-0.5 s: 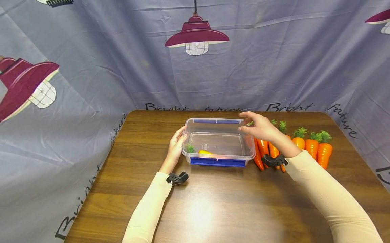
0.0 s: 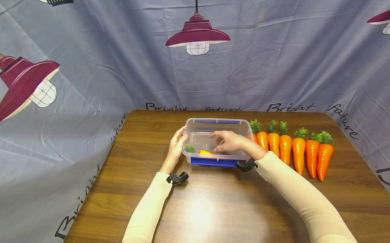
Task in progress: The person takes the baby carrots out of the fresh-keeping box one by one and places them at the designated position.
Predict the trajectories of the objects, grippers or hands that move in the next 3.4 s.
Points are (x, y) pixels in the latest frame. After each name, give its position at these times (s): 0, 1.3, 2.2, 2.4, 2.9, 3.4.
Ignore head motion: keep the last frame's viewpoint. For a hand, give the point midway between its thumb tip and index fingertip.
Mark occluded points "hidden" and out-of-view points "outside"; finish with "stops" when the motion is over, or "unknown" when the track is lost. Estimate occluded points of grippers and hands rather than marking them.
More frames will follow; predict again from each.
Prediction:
orange toy carrot with green leaves: (211, 155) (210, 155) (216, 146) (221, 140) (240, 128) (277, 131)
right hand: (216, 144) (208, 154) (213, 142) (219, 134) (242, 115) (282, 117)

